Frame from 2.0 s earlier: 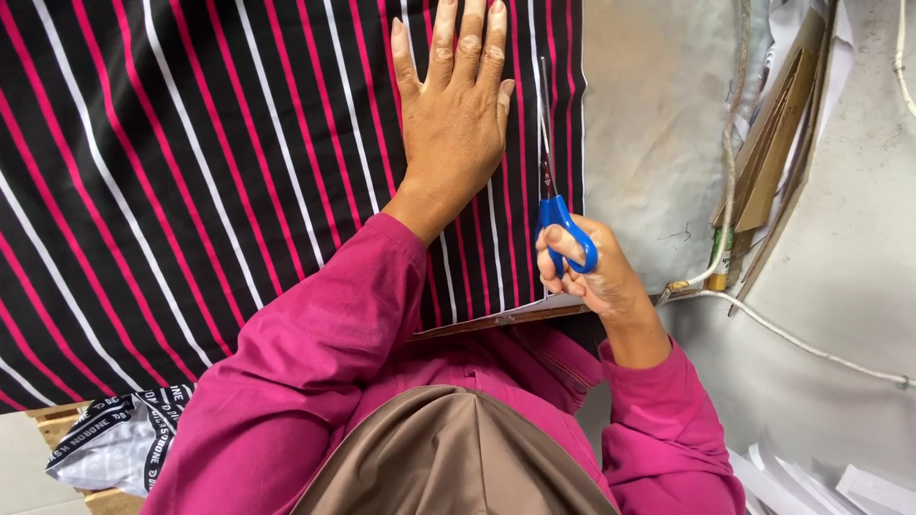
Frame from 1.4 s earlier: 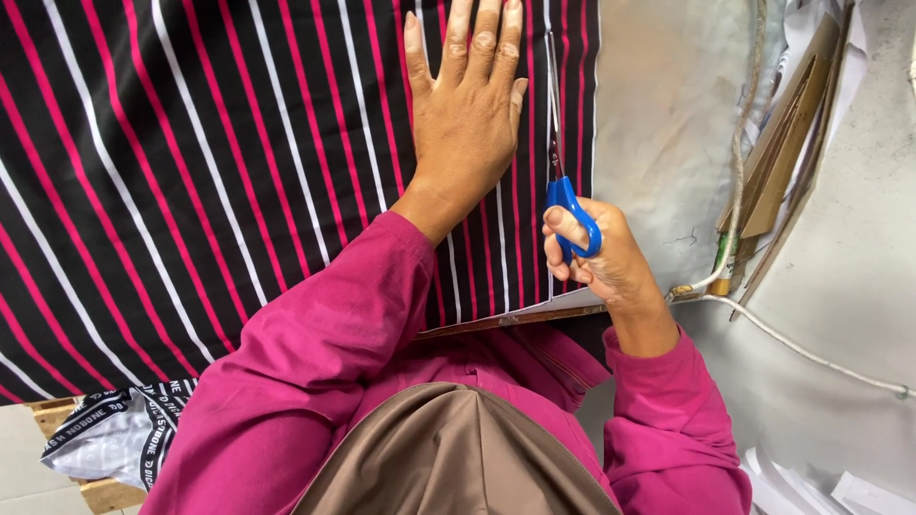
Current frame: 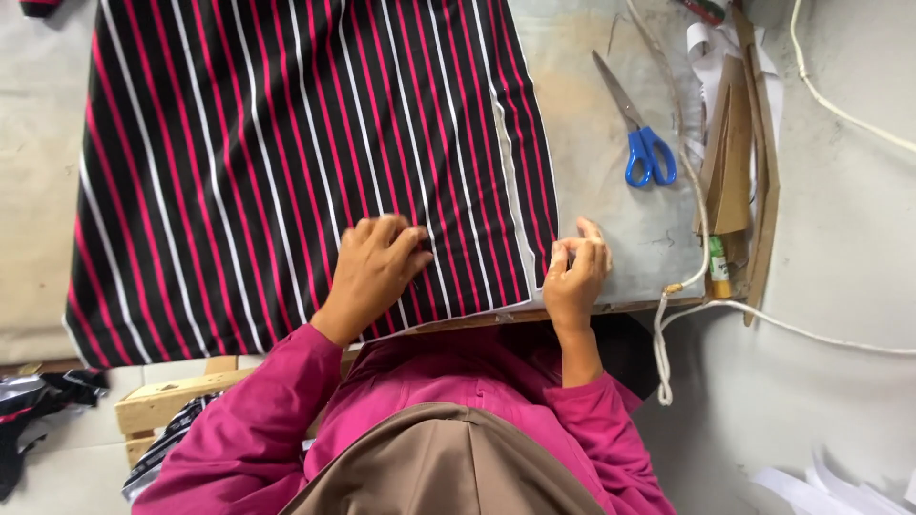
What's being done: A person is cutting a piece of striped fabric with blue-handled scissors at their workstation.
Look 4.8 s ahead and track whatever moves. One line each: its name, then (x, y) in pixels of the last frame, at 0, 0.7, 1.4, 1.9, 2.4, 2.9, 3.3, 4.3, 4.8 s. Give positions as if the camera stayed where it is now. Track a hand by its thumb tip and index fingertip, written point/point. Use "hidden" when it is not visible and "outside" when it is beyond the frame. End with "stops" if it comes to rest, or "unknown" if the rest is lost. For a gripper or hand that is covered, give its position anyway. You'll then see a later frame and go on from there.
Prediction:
black fabric with pink and white stripes: (315, 164) (353, 199) (347, 219) (323, 250) (337, 229) (330, 232) (319, 205) (299, 186) (301, 182)
left hand: (428, 257)/(425, 233) (448, 389)/(444, 381) (135, 301)/(130, 304) (101, 418)/(78, 409) (418, 279)/(406, 240) (415, 282)/(403, 239) (405, 149)/(400, 102) outside unknown
right hand: (558, 241)/(564, 249) (637, 364)/(638, 357) (622, 396)/(618, 386) (661, 409)/(656, 398) (601, 386)/(594, 379) (596, 399)/(598, 377) (574, 389)/(572, 374) (546, 402)/(544, 388) unknown

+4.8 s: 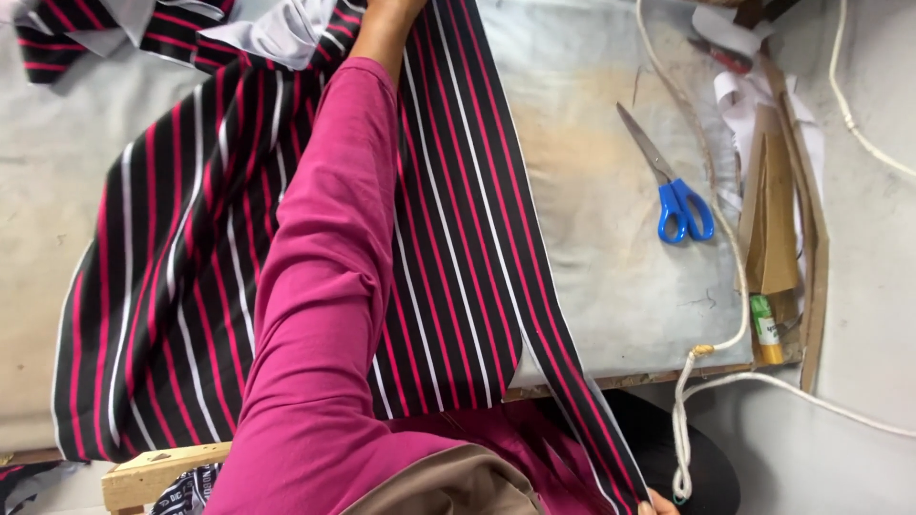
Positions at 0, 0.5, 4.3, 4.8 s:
blue-handled scissors: (670, 180) (670, 180) (662, 250) (567, 425)
black fabric with pink and white stripes: (319, 233) (321, 231) (339, 249) (339, 249)

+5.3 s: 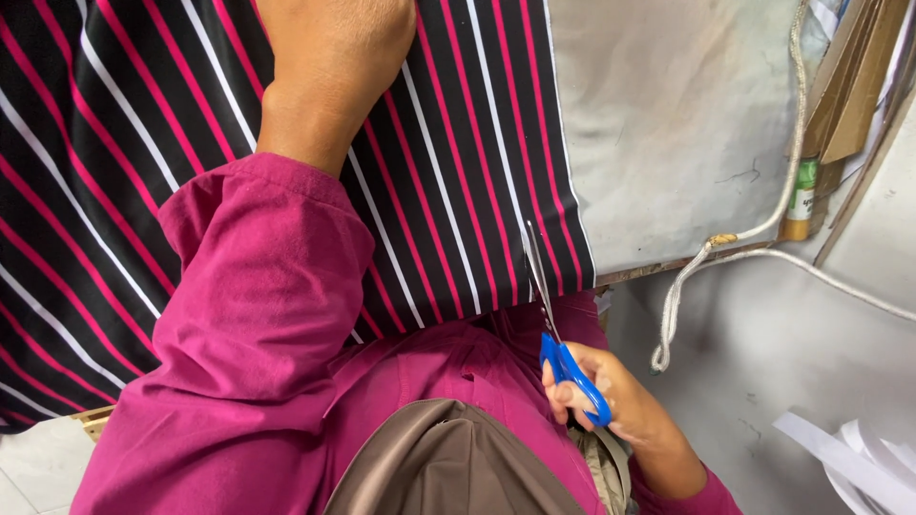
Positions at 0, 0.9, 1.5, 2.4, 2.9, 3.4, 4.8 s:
blue-handled scissors: (552, 335) (541, 304) (535, 277) (532, 250) (526, 228) (521, 206) (489, 117)
left hand: (317, 11)/(366, 31) outside/(361, 20) outside/(355, 12) unknown
right hand: (549, 390)/(547, 385) (532, 359)/(538, 360) (526, 332)/(528, 332) (520, 304)/(532, 314) (516, 283)/(532, 296) (509, 258)/(525, 276) (473, 175)/(490, 201)

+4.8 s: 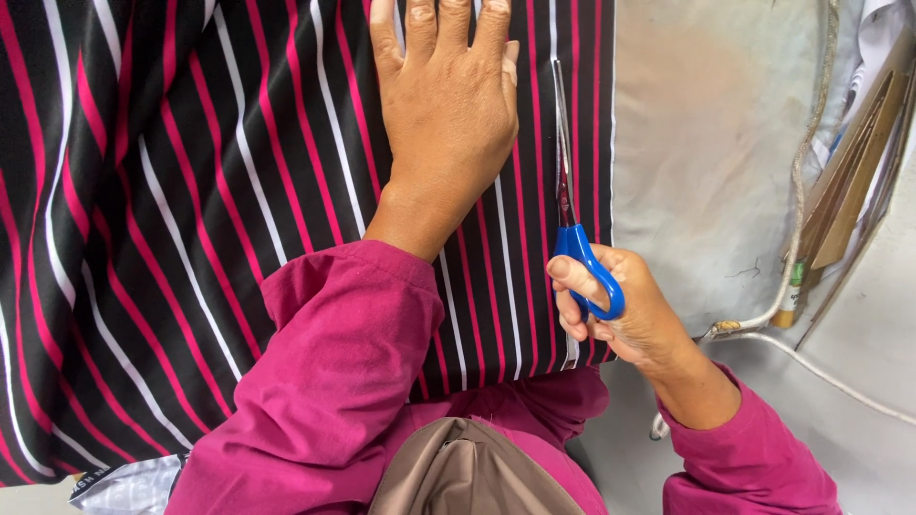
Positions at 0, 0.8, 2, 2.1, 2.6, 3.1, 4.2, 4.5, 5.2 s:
blue-handled scissors: (568, 215) (569, 158) (573, 91) (574, 81) (567, 51) (577, 24) outside (617, 57) (750, 68)
black fabric with pink and white stripes: (301, 200) (301, 200) (301, 200) (301, 200) (301, 200) (301, 200) (301, 200) (301, 200) (306, 154)
left hand: (510, 42)/outside (514, 42)/outside (520, 45)/outside (520, 45)/outside (518, 44)/outside (519, 42)/outside (518, 43)/outside (521, 50)/outside (421, 318)/(417, 312)
right hand: (550, 263)/(559, 285) (557, 204)/(553, 235) (547, 132)/(559, 172) (554, 120)/(556, 162) (545, 85)/(554, 132) (548, 56)/(554, 107) outside/(559, 43) (608, 106)/(605, 135) (542, 375)/(592, 361)

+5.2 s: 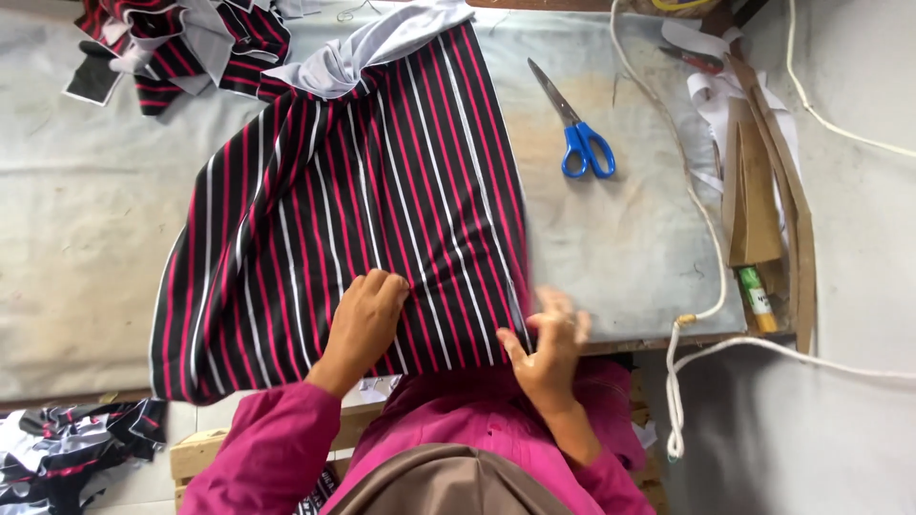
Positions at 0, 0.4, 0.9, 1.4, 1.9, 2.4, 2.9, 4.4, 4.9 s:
blue-handled scissors: (574, 124) (574, 124) (574, 124) (574, 124) (574, 124) (574, 124) (574, 124) (574, 124) (581, 225)
black fabric with pink and white stripes: (358, 229) (378, 263) (415, 298) (399, 247) (379, 229) (369, 237) (377, 259) (356, 235) (356, 235)
left hand: (408, 293)/(405, 288) (440, 386)/(443, 386) (330, 167)/(307, 157) (185, 124)/(174, 125) (225, 298)/(206, 300) (276, 341)/(257, 312) (327, 417)/(331, 416) (449, 138)/(439, 104) (452, 150)/(435, 115)
right hand: (495, 332)/(533, 321) (557, 404)/(574, 417) (571, 358)/(574, 359) (498, 93)/(512, 78) (550, 283)/(556, 289) (494, 365)/(505, 341) (526, 408)/(530, 405) (547, 109)/(559, 89) (589, 272)/(581, 271)

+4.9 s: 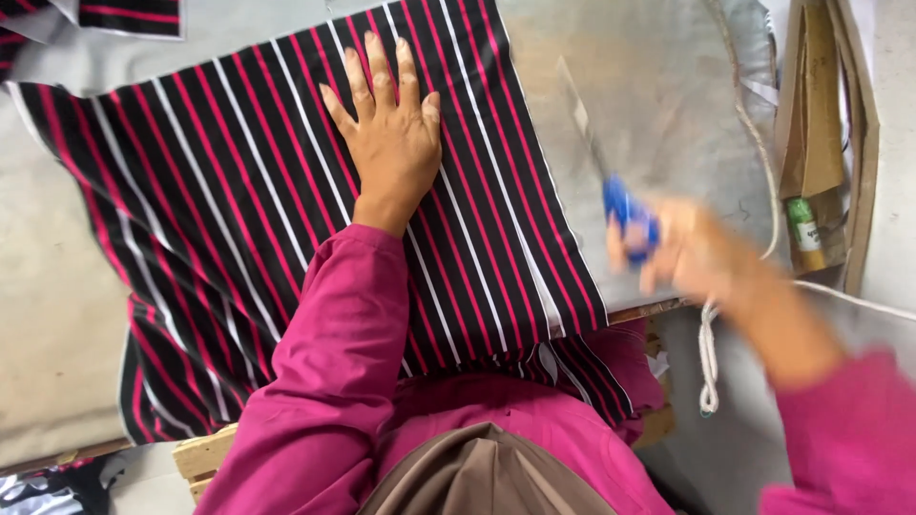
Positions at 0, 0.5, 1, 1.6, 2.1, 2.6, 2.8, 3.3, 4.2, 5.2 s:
blue-handled scissors: (611, 179) (572, 341) (546, 301) (542, 284) (536, 264) (530, 241) (527, 240) (517, 215) (503, 179) (482, 122)
left hand: (434, 93)/(403, 43) (436, 79)/(407, 30) (434, 78)/(407, 41) (420, 71)/(392, 36) (418, 69)/(389, 36) (417, 71)/(388, 38) (416, 70)/(386, 36) (425, 68)/(388, 16) (439, 82)/(406, 23) (439, 81)/(404, 22)
right hand: (625, 240)/(613, 238) (580, 385)/(573, 390) (544, 343)/(547, 354) (540, 324)/(547, 337) (536, 303)/(545, 316) (533, 280)/(535, 296) (524, 279)/(538, 294) (515, 252)/(523, 268) (495, 212)/(508, 231) (474, 149)/(483, 176)

